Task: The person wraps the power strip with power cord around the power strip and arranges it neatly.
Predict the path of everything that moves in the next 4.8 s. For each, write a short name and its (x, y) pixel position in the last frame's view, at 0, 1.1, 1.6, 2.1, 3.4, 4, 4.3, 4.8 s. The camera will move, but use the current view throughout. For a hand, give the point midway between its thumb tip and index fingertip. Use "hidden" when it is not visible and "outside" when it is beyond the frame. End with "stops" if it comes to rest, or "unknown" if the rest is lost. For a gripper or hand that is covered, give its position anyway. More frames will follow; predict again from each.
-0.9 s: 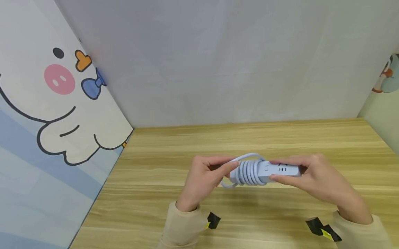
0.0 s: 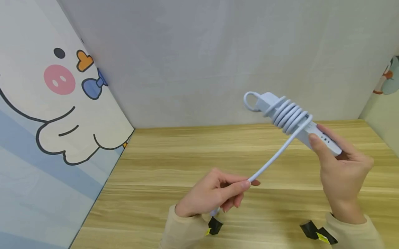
light blue power strip with cord: (298, 122) (297, 153) (268, 210) (263, 210) (276, 138) (292, 127) (284, 132) (270, 163)
left hand: (247, 184) (221, 171) (212, 159) (228, 162) (261, 187) (253, 180) (251, 183) (233, 179)

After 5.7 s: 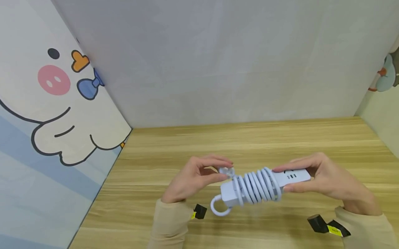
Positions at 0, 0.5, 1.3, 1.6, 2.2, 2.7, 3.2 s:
light blue power strip with cord: (266, 185) (256, 175) (247, 180) (248, 180) (249, 184) stops
left hand: (225, 169) (225, 168) (227, 174) (227, 174) (231, 175) (231, 180) (229, 180)
right hand: (274, 177) (261, 170) (251, 173) (253, 171) (254, 172) (254, 182) (253, 181)

